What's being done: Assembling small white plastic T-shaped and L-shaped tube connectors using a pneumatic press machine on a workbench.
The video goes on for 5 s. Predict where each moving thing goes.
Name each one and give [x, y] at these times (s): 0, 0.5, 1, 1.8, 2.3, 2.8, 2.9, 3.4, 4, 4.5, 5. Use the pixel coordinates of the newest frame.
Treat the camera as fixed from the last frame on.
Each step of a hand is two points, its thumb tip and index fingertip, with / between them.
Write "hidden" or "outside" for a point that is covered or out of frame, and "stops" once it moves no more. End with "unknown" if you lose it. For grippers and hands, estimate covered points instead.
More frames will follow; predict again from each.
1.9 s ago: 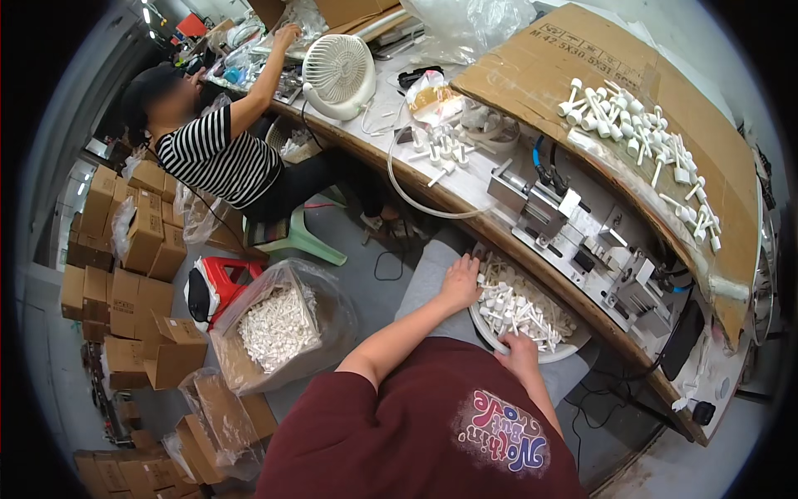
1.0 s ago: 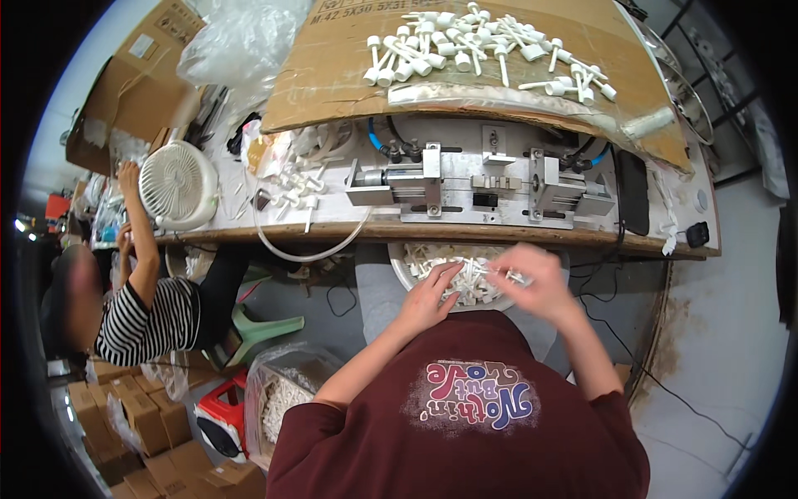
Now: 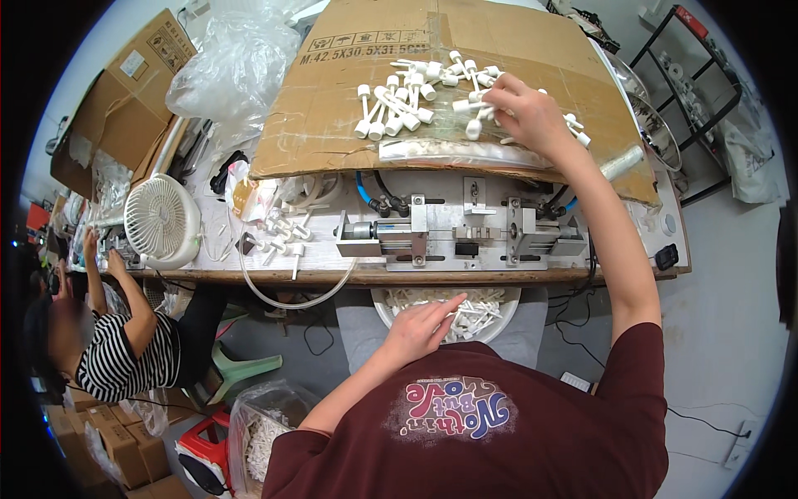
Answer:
white capped plastic tube: hidden hidden [469, 123] [465, 235] [467, 229] hidden hidden hidden hidden hidden hidden
white capped plastic tube: hidden hidden hidden [526, 229] [517, 269] [500, 269] [500, 270] [469, 234] [473, 236] hidden hidden
bunch of white capped plastic tubes: [496, 95] [520, 94] [530, 116] [544, 222] [531, 254] [529, 263] [529, 266] [526, 272] [527, 289] [538, 269] [522, 269]
white capped plastic tube: hidden hidden hidden hidden hidden [511, 229] [512, 232] [511, 240] [498, 280] [470, 236] [469, 243]
white capped plastic tube: hidden hidden hidden hidden hidden hidden hidden hidden hidden [560, 274] [544, 275]
left hand: [449, 319]/[462, 296] [452, 232]/[438, 176] [482, 124]/[482, 104] [466, 279]/[471, 260] [467, 279]/[473, 258] [481, 297]/[490, 272] [478, 295]/[489, 274] [463, 274]/[466, 261] [489, 303]/[496, 265] [466, 278]/[469, 263] [488, 290]/[487, 270]
right hand: [496, 111]/[491, 103] [522, 93]/[510, 100] [541, 110]/[525, 112] [553, 204]/[538, 213] [527, 238]/[519, 254] [527, 245]/[505, 243] [524, 247]/[506, 246] [522, 257]/[509, 247] [511, 283]/[499, 285] [537, 258]/[518, 243] [524, 262]/[510, 250]

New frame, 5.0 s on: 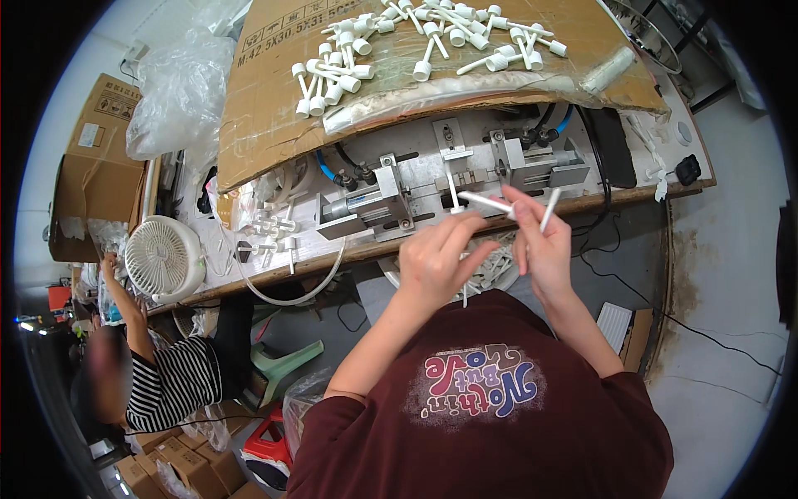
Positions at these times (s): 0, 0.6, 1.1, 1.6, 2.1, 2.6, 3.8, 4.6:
white capped plastic tube: [489, 203] [451, 184] [453, 187] hidden hidden hidden hidden hidden
white capped plastic tube: [549, 212] [545, 218] [498, 196] [454, 185] [450, 175] hidden hidden hidden
bunch of white capped plastic tubes: hidden hidden [463, 15] [454, 9] outside [475, 123] [509, 192] [516, 194]
left hand: [486, 241]/[478, 219] [458, 228]/[460, 207] [486, 234]/[487, 197] [464, 235]/[463, 217] [463, 227]/[462, 206] [467, 207]/[467, 171] [488, 261]/[494, 221] [464, 228]/[460, 205]
right hand: [521, 202]/[504, 190] [545, 196]/[529, 227] [498, 193]/[484, 196] [455, 23]/[467, 5] [449, 7]/[456, 1] [478, 120]/[467, 131] [523, 185]/[510, 197] [520, 204]/[522, 181]

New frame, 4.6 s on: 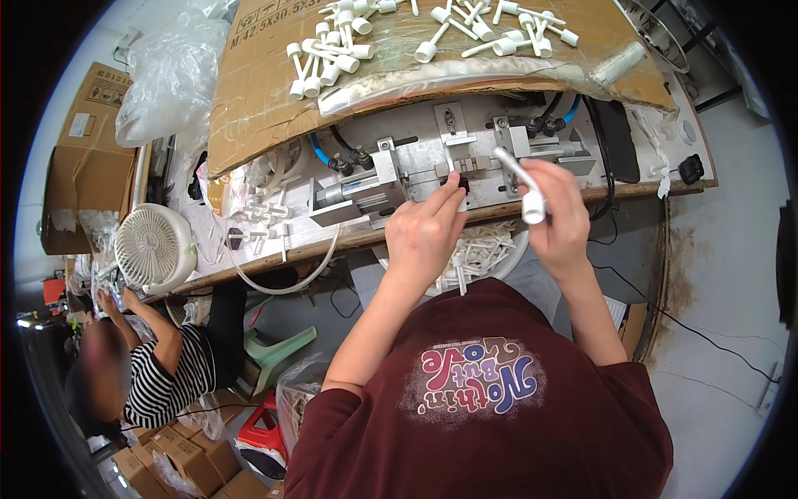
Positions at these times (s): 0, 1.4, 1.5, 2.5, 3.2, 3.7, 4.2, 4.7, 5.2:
white capped plastic tube: hidden [518, 184] [517, 185] [451, 181] [460, 184] hidden hidden hidden hidden
white capped plastic tube: [431, 44] [431, 44] [431, 44] [431, 44] [417, 49] [456, 199] [450, 166] hidden hidden
white capped plastic tube: hidden hidden hidden hidden hidden outside outside [482, 169] [454, 173]
right hand: [525, 194]/[528, 170] [523, 198]/[512, 180] [517, 201]/[506, 186] [467, 216]/[464, 204] [500, 23]/[497, 16] [488, 9]/[480, 8] outside [483, 152]/[470, 149] [448, 33]/[441, 28]

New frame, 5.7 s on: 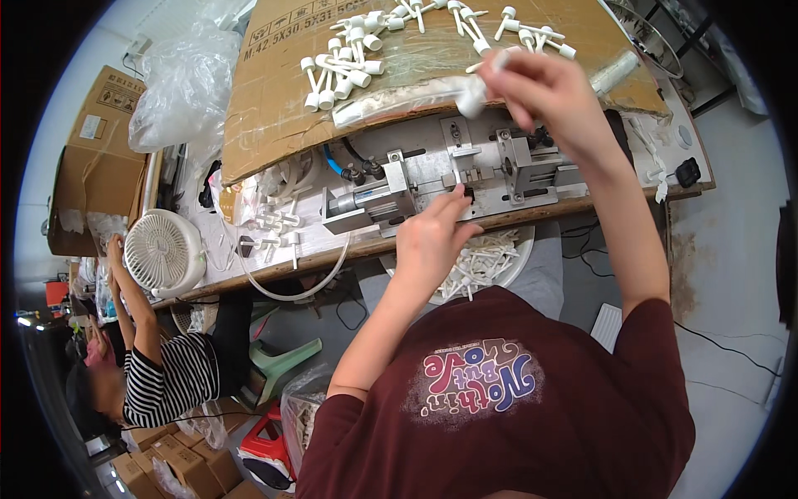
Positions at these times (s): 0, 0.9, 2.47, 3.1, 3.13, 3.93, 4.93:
white capped plastic tube: [475, 92] [474, 230] hidden hidden hidden hidden hidden
white capped plastic tube: hidden hidden [483, 79] [457, 177] [457, 175] hidden hidden
white capped plastic tube: hidden hidden [516, 33] [547, 151] [543, 155] [457, 177] hidden
white capped plastic tube: hidden hidden hidden [491, 55] [491, 55] [501, 47] [461, 205]
bunch of white capped plastic tubes: hidden hidden hidden [533, 36] [533, 36] [533, 36] [492, 26]
left hand: [472, 224]/[467, 195] [449, 195]/[446, 223] [474, 215]/[468, 188] [468, 222]/[468, 204] [468, 220]/[468, 201] [487, 42]/[495, 33] [462, 234]/[465, 211]
right hand: [486, 86]/[471, 82] [488, 236]/[490, 225] [484, 56]/[481, 64] [555, 145]/[520, 133] [553, 152]/[523, 137] [470, 220]/[469, 212] [505, 40]/[480, 15]

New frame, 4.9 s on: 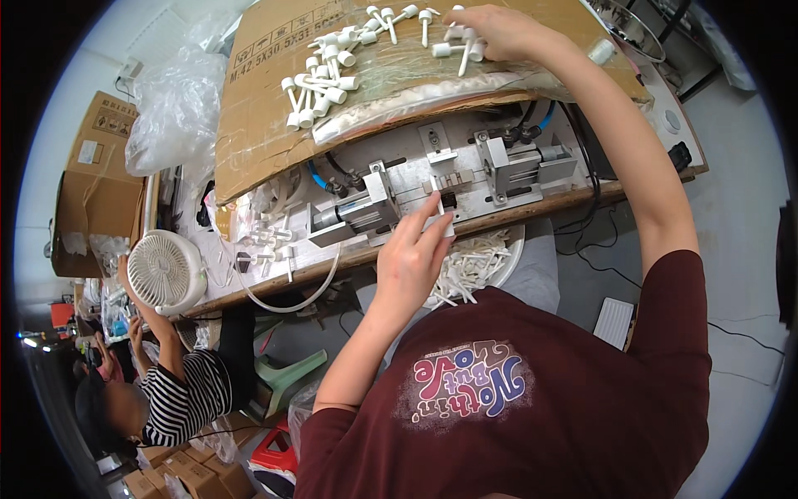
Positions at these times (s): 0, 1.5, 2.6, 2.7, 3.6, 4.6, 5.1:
bunch of white capped plastic tubes: [464, 30] [475, 153] [474, 209] hidden hidden hidden hidden
white capped plastic tube: hidden hidden [459, 202] [445, 204] [443, 221] hidden hidden
white capped plastic tube: hidden hidden [489, 220] [502, 205] [448, 185] hidden hidden
white capped plastic tube: hidden [428, 46] [428, 46] [428, 46] [428, 46] [441, 221] hidden
white capped plastic tube: hidden hidden hidden hidden hidden [445, 9] [498, 181]
left hand: [447, 238]/[447, 215] [446, 229]/[445, 185] [463, 234]/[455, 208] [452, 234]/[449, 213] [453, 84]/[431, 70] [452, 26]/[442, 22] [456, 192]/[491, 151]
right hand: [477, 42]/[450, 21] [482, 146]/[467, 126] [491, 215]/[468, 190] [494, 201]/[477, 178] [471, 232]/[465, 218] [445, 228]/[443, 211] [519, 181]/[494, 169]

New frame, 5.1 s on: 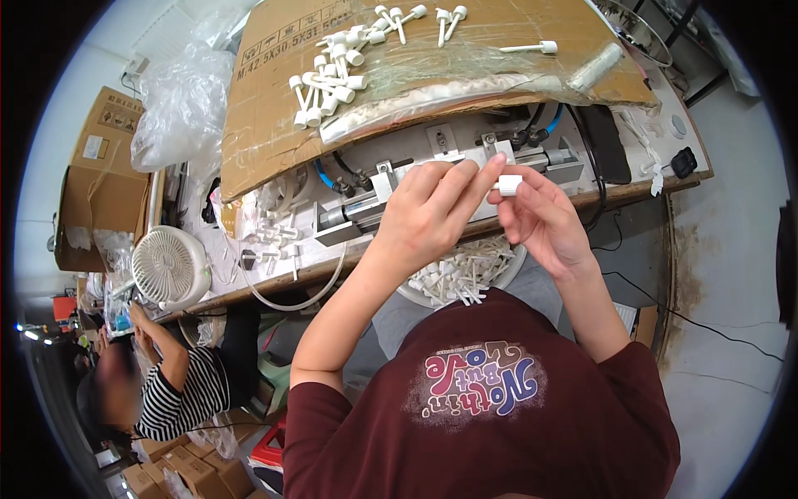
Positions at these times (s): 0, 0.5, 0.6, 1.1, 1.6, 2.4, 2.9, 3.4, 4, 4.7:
white capped plastic tube: [504, 185] [447, 186] [443, 186] [441, 180] hidden hidden hidden hidden hidden hidden
white capped plastic tube: [443, 158] [408, 171] [415, 176] [419, 202] [446, 189] [453, 242] hidden hidden hidden hidden
white capped plastic tube: [532, 47] [532, 47] [532, 47] [532, 47] [529, 47] [471, 189] [446, 188] [446, 182] hidden hidden
white capped plastic tube: hidden hidden hidden hidden hidden [328, 102] [331, 96] [355, 141] [396, 207] [452, 202]
pile of white capped plastic tubes: [325, 87] [325, 87] [325, 87] [325, 87] [325, 87] [325, 87] [325, 87] [325, 87] [334, 56] [376, 41]
left hand: [462, 194]/[497, 155] [420, 209]/[404, 157] [421, 218]/[409, 175] [429, 234]/[422, 204] [456, 232]/[456, 213] [350, 98]/[334, 89] [355, 89]/[336, 76] [373, 173]/[361, 144] [410, 241]/[403, 215] [457, 231]/[457, 211]
right hand: [525, 184]/[500, 172] [461, 228]/[455, 217] [461, 229]/[456, 220] [460, 220]/[452, 207] [535, 47]/[529, 36] [481, 219]/[481, 200] [458, 231]/[454, 217] [461, 229]/[455, 214] [276, 116]/[288, 76] [451, 73]/[428, 67]

